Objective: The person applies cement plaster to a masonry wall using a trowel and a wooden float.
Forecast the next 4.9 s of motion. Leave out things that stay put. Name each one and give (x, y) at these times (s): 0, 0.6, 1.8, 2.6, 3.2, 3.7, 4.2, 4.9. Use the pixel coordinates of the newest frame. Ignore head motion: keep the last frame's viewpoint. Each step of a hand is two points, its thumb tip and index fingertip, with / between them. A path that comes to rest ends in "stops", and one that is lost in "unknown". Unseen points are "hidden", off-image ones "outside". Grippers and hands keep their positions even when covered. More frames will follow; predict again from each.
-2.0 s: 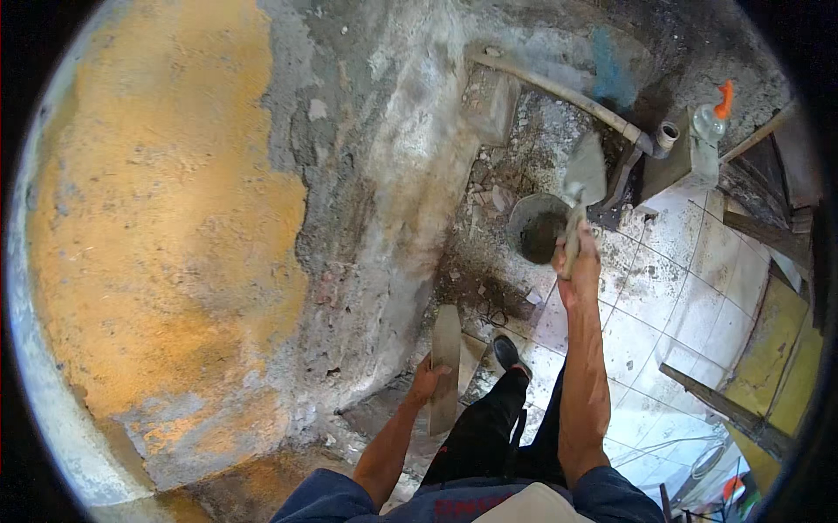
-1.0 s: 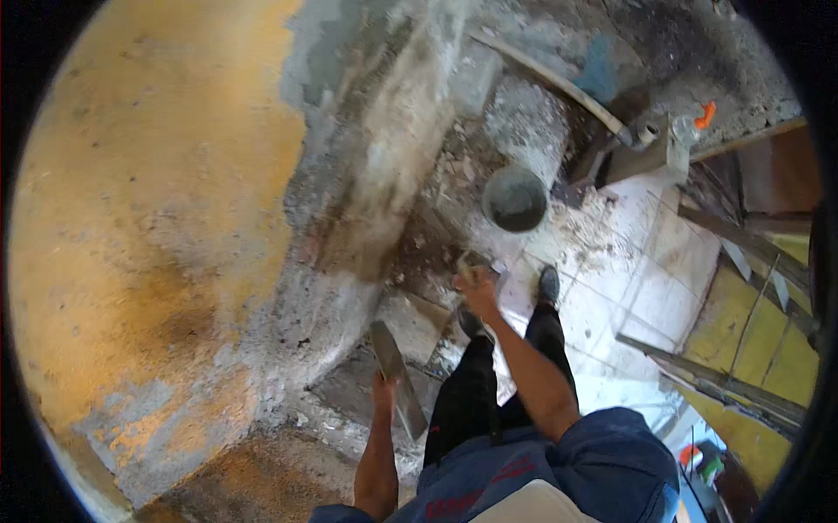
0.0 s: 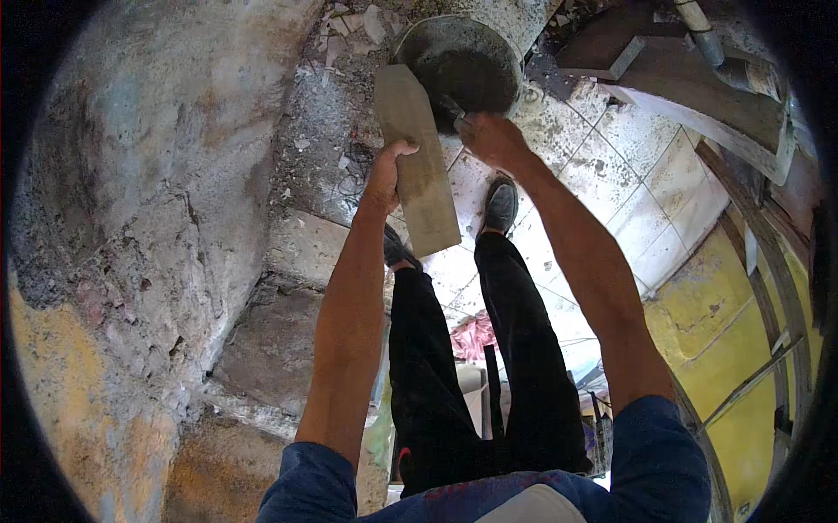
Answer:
pointed metal trowel: (450, 105) (480, 86) (42, 268) (639, 245) (602, 228) (583, 225) (430, 323) (284, 486)
wooden plastering float: (416, 161) (305, 267) (261, 347) (556, 210) (535, 146) stops
bucket of cement mortar: (457, 75) (457, 75) (457, 75) (457, 75) (457, 75) (465, 72) (373, 334) (252, 430)
left hand: (413, 146)/(420, 143) (299, 271)/(302, 259) (279, 383)/(274, 369) (584, 184)/(547, 143) (444, 146)/(432, 134) (445, 118)/(434, 117) (353, 326)/(317, 286) (287, 396)/(274, 366)
right hand: (468, 138)/(472, 134) (532, 134)/(508, 135) (97, 353)/(87, 291) (592, 307)/(595, 288) (582, 260)/(574, 267) (583, 283)/(591, 266) (440, 366)/(436, 343) outside/(394, 472)

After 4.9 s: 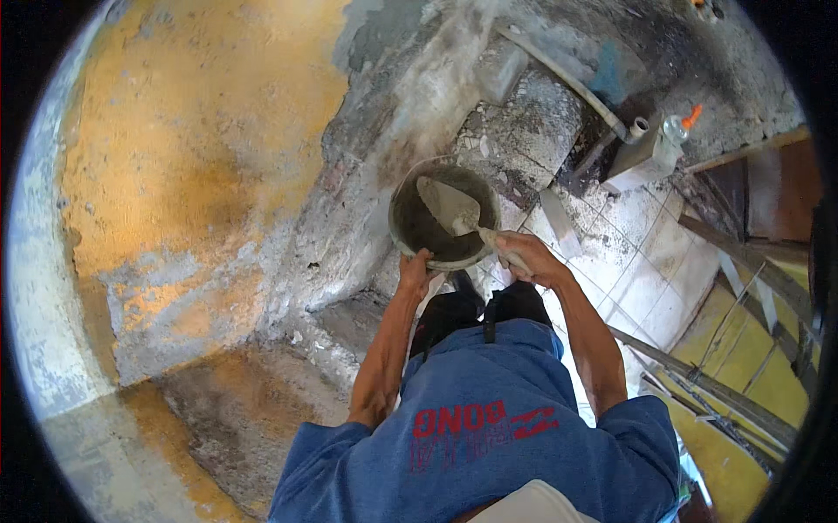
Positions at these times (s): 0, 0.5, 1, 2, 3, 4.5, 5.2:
pointed metal trowel: (460, 216) (572, 176) (383, 141) (376, 105) (363, 152) (467, 218) (444, 237)
bucket of cement mortar: (444, 216) (399, 254) (359, 260) (361, 270) (372, 265) (437, 215) (438, 214)
left hand: (433, 254)/(429, 245) (393, 290)/(393, 286) (363, 295)/(364, 291) (371, 311)/(373, 310) (368, 311)/(371, 308) (422, 249)/(418, 240) (418, 246)/(414, 232)
right hand: (502, 239)/(492, 242) (572, 208)/(559, 206) (389, 172)/(402, 160) (382, 119)/(375, 121) (349, 171)/(368, 161) (499, 247)/(492, 250) (479, 261)/(475, 273)

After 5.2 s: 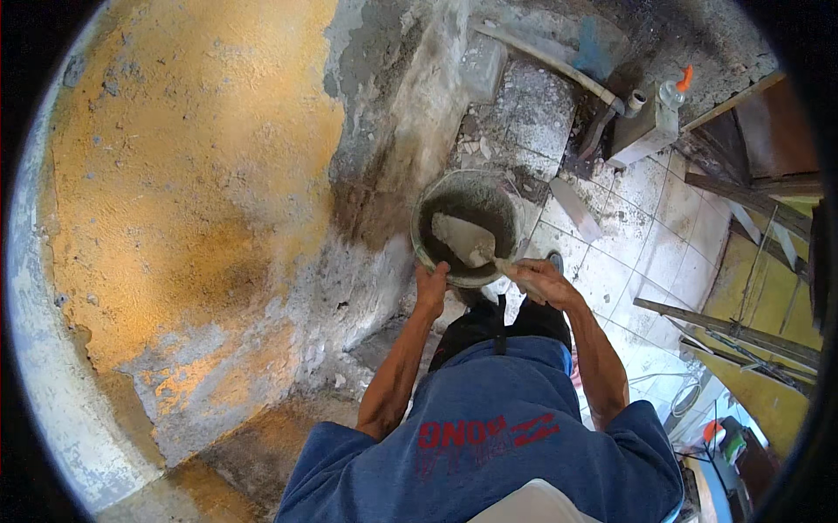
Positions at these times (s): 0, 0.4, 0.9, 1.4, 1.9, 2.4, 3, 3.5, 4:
pointed metal trowel: (474, 248) (505, 204) (699, 155) (379, 97) (456, 239) (499, 255) (525, 212) (685, 145) (394, 98)
bucket of cement mortar: (467, 229) (467, 222) (455, 234) (405, 283) (429, 250) (497, 225) (503, 212) (455, 226) (394, 261)
left hand: (447, 263)/(438, 250) (453, 257)/(442, 247) (438, 271)/(426, 257) (405, 324)/(393, 312) (418, 292)/(405, 278) (477, 263)/(461, 242) (482, 251)/(472, 237) (433, 255)/(426, 244) (389, 294)/(381, 281)
right hand: (516, 266)/(513, 278) (537, 237)/(524, 244) (671, 190)/(665, 183) (376, 140)/(390, 126) (499, 264)/(490, 244) (525, 271)/(525, 262) (572, 240)/(561, 237) (672, 199)/(659, 190) (415, 137)/(426, 126)

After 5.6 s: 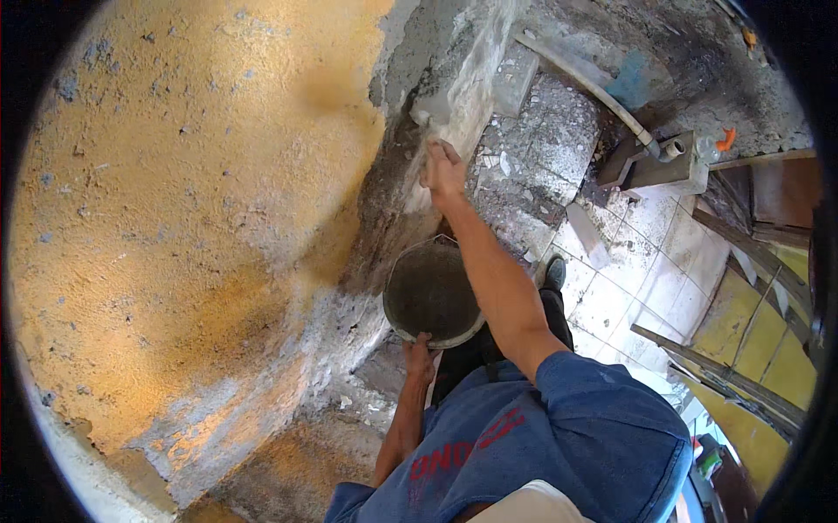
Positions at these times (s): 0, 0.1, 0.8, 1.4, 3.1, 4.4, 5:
pointed metal trowel: (429, 115) (470, 110) (472, 131) (458, 104) (446, 114) (553, 248) (577, 230)
bucket of cement mortar: (435, 293) (435, 290) (441, 288) (436, 304) (437, 291) (548, 240) (528, 238)
left hand: (428, 334)/(418, 323) (424, 333)/(413, 321) (435, 327)/(425, 312) (428, 346)/(412, 333) (427, 331)/(421, 321) (528, 271)/(516, 262) (509, 278)/(499, 266)
right hand: (428, 139)/(428, 139) (469, 147)/(466, 145) (508, 167)/(514, 164) (444, 122)/(446, 123) (425, 156)/(440, 145) (562, 275)/(564, 266) (613, 257)/(596, 255)

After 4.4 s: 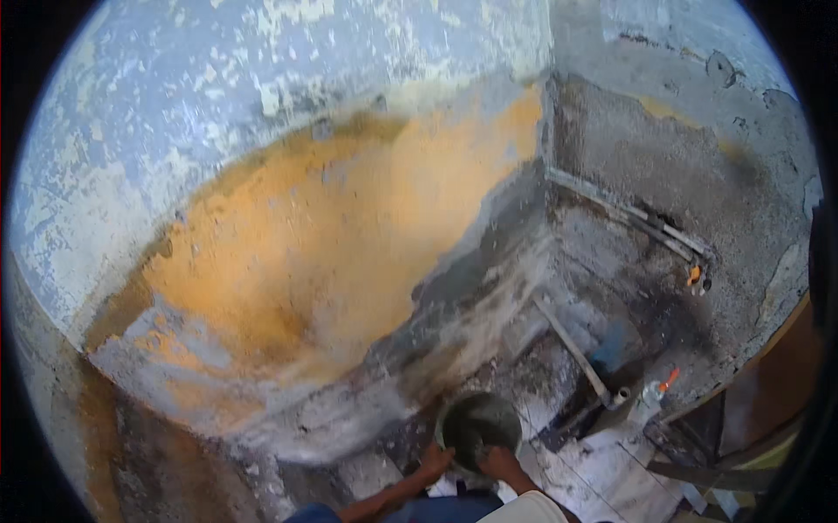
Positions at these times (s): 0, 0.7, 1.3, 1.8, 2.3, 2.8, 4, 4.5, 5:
pointed metal trowel: (479, 438) (495, 419) (578, 423) (415, 359) (421, 414) (421, 428) (604, 390) (434, 394) (463, 415)
bucket of cement mortar: (478, 433) (464, 427) (405, 439) (369, 432) (410, 420) (443, 417) (387, 437) (395, 426) (460, 404)
left hand: (453, 447)/(448, 440) (436, 445)/(434, 437) (375, 448)/(376, 439) (340, 446)/(338, 436) (379, 436)/(379, 419) (409, 428)/(410, 412) (353, 449)/(352, 435) (371, 446)/(369, 434) (434, 425)/(428, 405)
right hand: (477, 458)/(483, 456) (515, 443)/(505, 443) (554, 442)/(555, 437) (401, 379)/(416, 371) (426, 444)/(435, 433) (427, 452)/(433, 445) (571, 374)/(581, 378) (440, 424)/(449, 412) (468, 443)/(471, 434)

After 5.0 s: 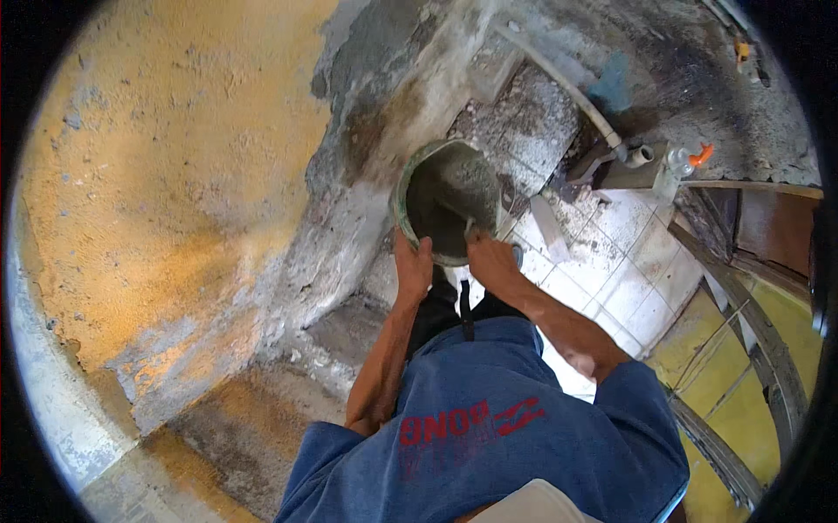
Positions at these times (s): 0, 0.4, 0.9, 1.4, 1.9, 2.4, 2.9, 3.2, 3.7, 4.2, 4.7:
pointed metal trowel: (456, 216) (479, 236) (568, 164) (477, 220) (418, 264) (453, 266) (437, 263) (476, 235) (663, 262) (312, 195) (439, 171)
bucket of cement mortar: (448, 203) (480, 219) (457, 223) (435, 228) (438, 230) (445, 236) (445, 238) (421, 245) (380, 277) (357, 290) (382, 274)
left hand: (425, 242)/(409, 218) (451, 249)/(441, 226) (431, 257)/(423, 238) (402, 265)/(396, 240) (398, 267)/(393, 240) (404, 271)/(399, 243) (405, 269)/(402, 240) (394, 276)/(385, 251) (358, 303)/(348, 285) (345, 315)/(333, 298) (364, 308)/(354, 290)
right hand: (474, 252)/(474, 238) (511, 255)/(507, 256) (583, 213)/(565, 205) (480, 266)/(490, 248) (441, 291)/(445, 274) (467, 299)/(473, 287) (475, 296)/(461, 296) (498, 281)/(477, 278) (632, 273)/(626, 260) (326, 233)/(341, 215) (445, 209)/(449, 204)

